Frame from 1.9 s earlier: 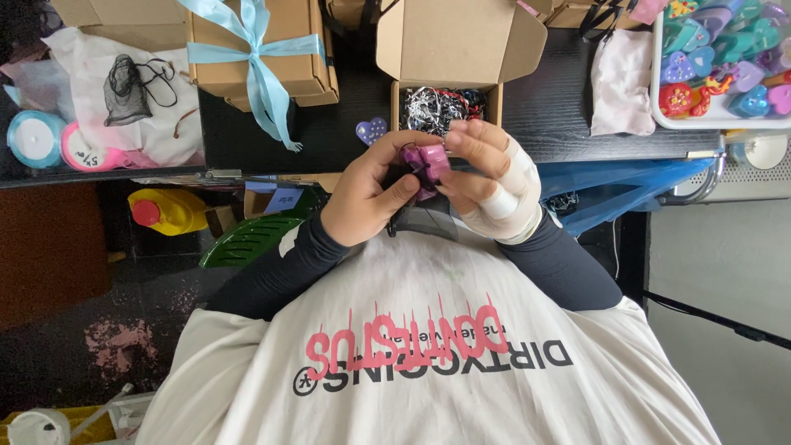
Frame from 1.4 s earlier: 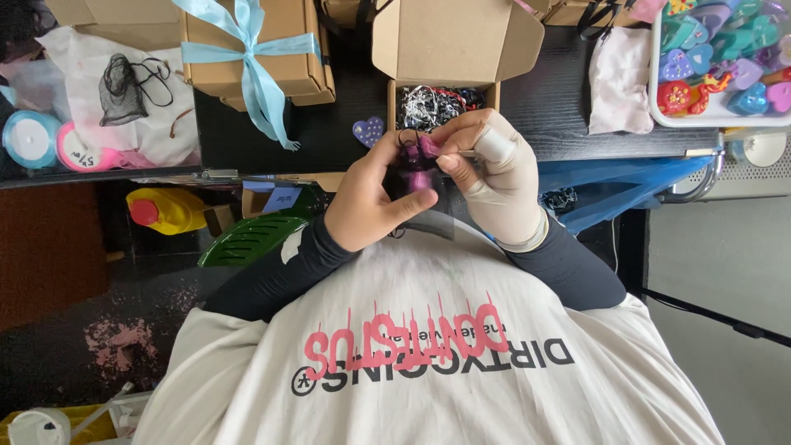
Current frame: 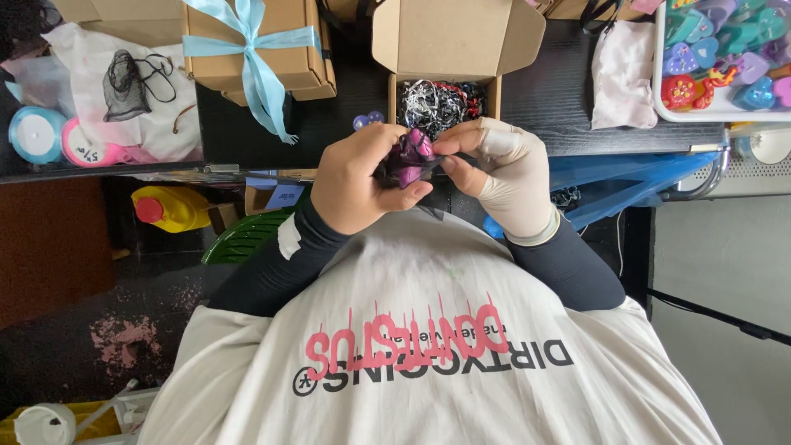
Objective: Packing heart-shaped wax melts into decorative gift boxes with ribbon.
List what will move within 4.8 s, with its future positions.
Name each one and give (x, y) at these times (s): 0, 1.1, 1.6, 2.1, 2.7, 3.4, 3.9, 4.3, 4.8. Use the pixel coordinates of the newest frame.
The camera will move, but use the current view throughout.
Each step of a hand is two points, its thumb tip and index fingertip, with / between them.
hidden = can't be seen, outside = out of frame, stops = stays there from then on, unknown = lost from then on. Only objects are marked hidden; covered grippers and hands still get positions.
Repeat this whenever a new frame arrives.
magenta figure-shaped wax melt: (413, 156) (425, 177) (426, 178) (424, 169) (420, 166) (429, 193) (424, 168) (429, 188) (421, 190)
black mesh drawstring pouch: (410, 173) (421, 189) (424, 193) (425, 189) (420, 186) (429, 190) (422, 172) (426, 182) (419, 187)
left hand: (433, 181)/(407, 136) (439, 205)/(415, 160) (440, 216)/(418, 154) (438, 198)/(419, 137) (425, 197)/(414, 134) (436, 229)/(445, 174) (437, 195)/(423, 136) (437, 218)/(427, 156) (437, 213)/(429, 154)
right hand: (444, 166)/(443, 152) (440, 167)/(446, 162) (448, 167)/(452, 159) (444, 146)/(453, 134) (438, 149)/(448, 142) (448, 154)/(454, 137) (434, 155)/(442, 142) (458, 154)/(456, 166) (428, 198)/(441, 171)

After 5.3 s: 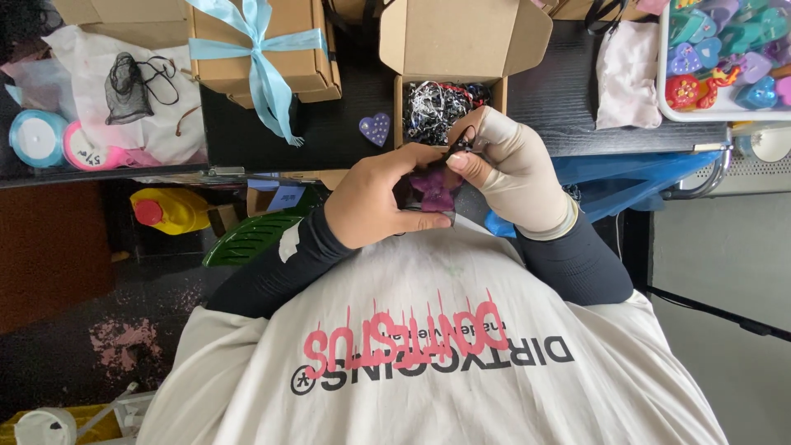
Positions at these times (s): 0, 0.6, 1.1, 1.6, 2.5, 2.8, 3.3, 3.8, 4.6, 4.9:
magenta figure-shaped wax melt: (435, 188) (437, 174) (420, 181) (424, 148) (430, 114) (426, 118) (433, 113) stops
black mesh drawstring pouch: (436, 185) (455, 179) (482, 166) hidden hidden hidden hidden hidden (374, 168) (390, 176)
purple dotted heart wax melt: (374, 129) (374, 129) (374, 129) (374, 129) (374, 129) (374, 129) (374, 129) (393, 157) (426, 217) (434, 200)
left hand: (445, 223)/(441, 154) (450, 209)/(433, 154) (417, 201)/(430, 142) (425, 171)/(413, 97) (398, 170)/(386, 134) (388, 162)/(378, 132) (389, 147)/(360, 94) (408, 179)/(382, 125) (325, 163)/(346, 125) (351, 160)/(348, 132)
right hand: (452, 162)/(462, 149) (460, 153)/(480, 127) (582, 107)/(588, 73) (484, 167)/(505, 161) (431, 121)/(423, 91) (426, 125)/(427, 92) (446, 109)/(451, 70) (454, 167)/(448, 126) (423, 252)/(400, 203) (428, 236)/(410, 181)

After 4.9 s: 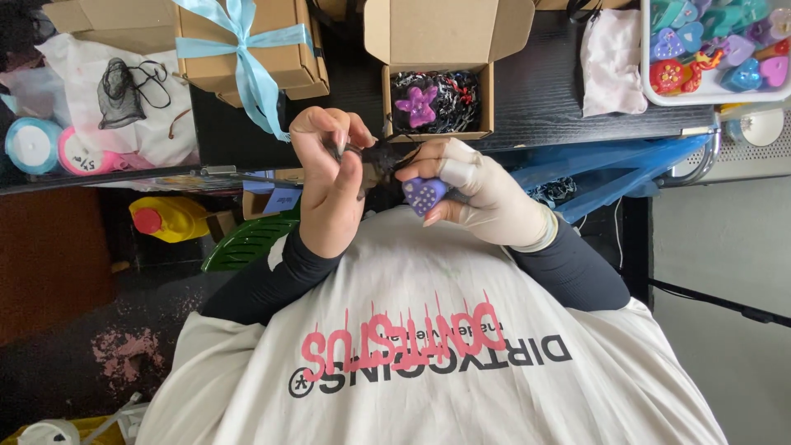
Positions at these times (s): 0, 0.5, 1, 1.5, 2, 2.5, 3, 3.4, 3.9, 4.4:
black mesh drawstring pouch: (381, 173) (394, 167) (368, 151) (378, 154) (396, 190) (416, 213) (430, 211) (414, 219) (413, 192) (423, 180)
purple dotted heart wax melt: (423, 195) (459, 181) (426, 203) (444, 207) (447, 187) (463, 195) (457, 161) (429, 156) (429, 179) (433, 173)
left hand: (341, 158)/(338, 130) (403, 182)/(358, 88) (400, 169)/(345, 96) (390, 167)/(355, 118) (377, 164)/(370, 123) (428, 214)/(414, 189) (425, 189)/(406, 178) (435, 189)/(420, 170) (436, 159)/(413, 139) (399, 191)/(404, 209)
right hand: (421, 232)/(402, 178) (460, 219)/(437, 172) (431, 231)/(406, 186) (452, 239)/(425, 196) (449, 221)/(427, 172) (484, 221)/(440, 184) (460, 190)/(435, 149) (431, 173)/(412, 135) (428, 209)/(410, 157) (432, 199)/(426, 152)

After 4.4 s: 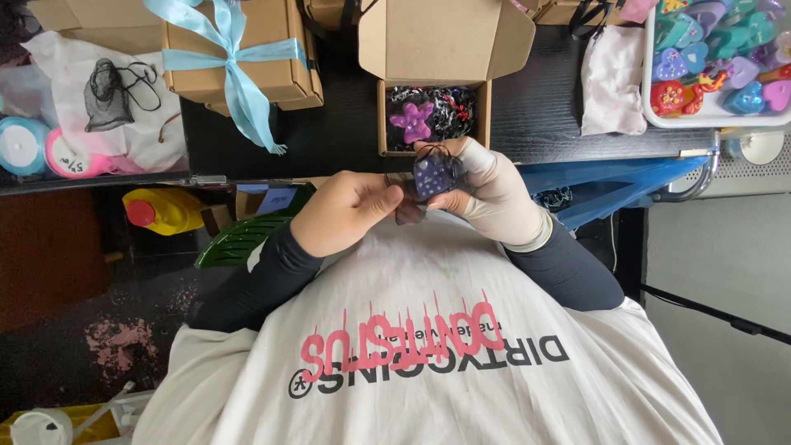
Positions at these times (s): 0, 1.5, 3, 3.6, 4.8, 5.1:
magenta figure-shaped wax melt: (412, 121) (412, 121) (412, 121) (412, 121) (412, 121) (439, 134)
black mesh drawstring pouch: (423, 183) (412, 150) hidden hidden hidden hidden
purple dotted heart wax melt: (434, 177) (412, 170) (461, 109) (463, 113) (463, 113) (466, 132)
small cardboard mailer box: (435, 98) (435, 98) (435, 98) (435, 98) (450, 95) (457, 116)
left hand: (399, 195)/(404, 211) (425, 178)/(410, 128) (410, 160)/(407, 153) (411, 160)/(407, 149) (428, 162)/(367, 65) (438, 180)/(352, 63)
right hand: (432, 203)/(427, 156) (414, 189)/(435, 135) (447, 125)/(468, 101) (463, 139)/(470, 92) (501, 104)/(531, 64) (503, 138)/(520, 62)

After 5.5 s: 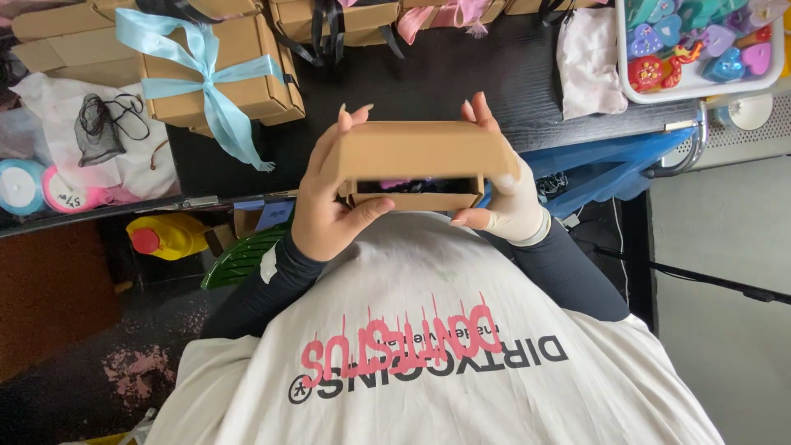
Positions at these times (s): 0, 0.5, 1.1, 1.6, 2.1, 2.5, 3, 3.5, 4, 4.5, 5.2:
small cardboard mailer box: (415, 163) (414, 185) (410, 190) (428, 183) (416, 121) (418, 114) stops
left hand: (400, 205)/(354, 117) (405, 228)/(384, 162) (396, 219)/(348, 135) (394, 231)/(377, 136) (410, 175)/(391, 101) (419, 170)/(404, 102) (422, 172)/(398, 95) (421, 171)/(390, 90) (417, 169)/(386, 87) (416, 171)/(385, 88) (404, 197)/(395, 175)
right hand: (465, 203)/(479, 104) (444, 216)/(465, 151) (449, 217)/(470, 138) (471, 219)/(485, 216) (540, 181)/(543, 191) (517, 193)/(514, 187) (518, 185)/(527, 182) (529, 193)/(541, 194) (543, 181)/(555, 181) (547, 184)/(571, 182) (569, 196)/(579, 189)

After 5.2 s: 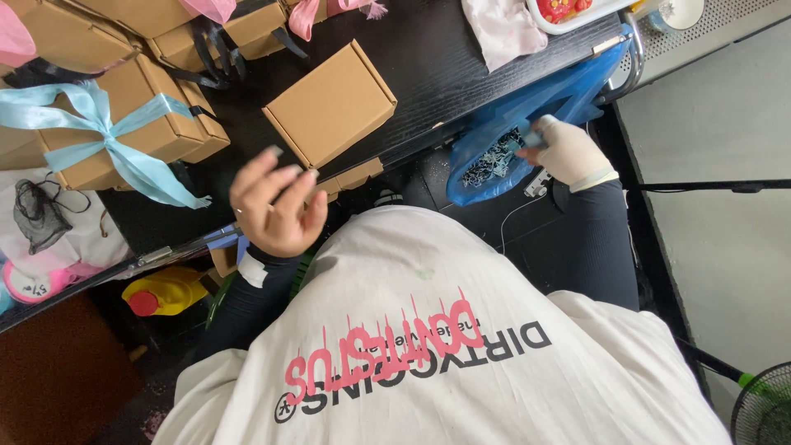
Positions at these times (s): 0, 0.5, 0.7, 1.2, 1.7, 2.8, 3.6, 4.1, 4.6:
small cardboard mailer box: (330, 105) (330, 105) (330, 105) (330, 105) (330, 105) (330, 105) (291, 134) (338, 187) (309, 200)
loose light blue ribbon: (531, 138) (466, 171) (470, 178) (330, 174) (332, 186) (283, 211) (293, 241) (298, 259) (364, 164)
left hand: (333, 189)/(313, 170) (465, 186)/(469, 157) (459, 188)/(453, 188) (242, 208)/(257, 193) (339, 194)/(331, 188) (260, 217)/(299, 223) (280, 175)/(307, 174) (264, 193)/(316, 165) (242, 202)/(302, 180)
right hand: (525, 144)/(536, 134) (486, 178)/(484, 168) (487, 180)/(485, 172) (491, 169)/(495, 160) (441, 195)/(424, 162) (377, 146)/(369, 113) (312, 198)/(300, 98) (361, 134)/(316, 140) (403, 155)/(412, 155)

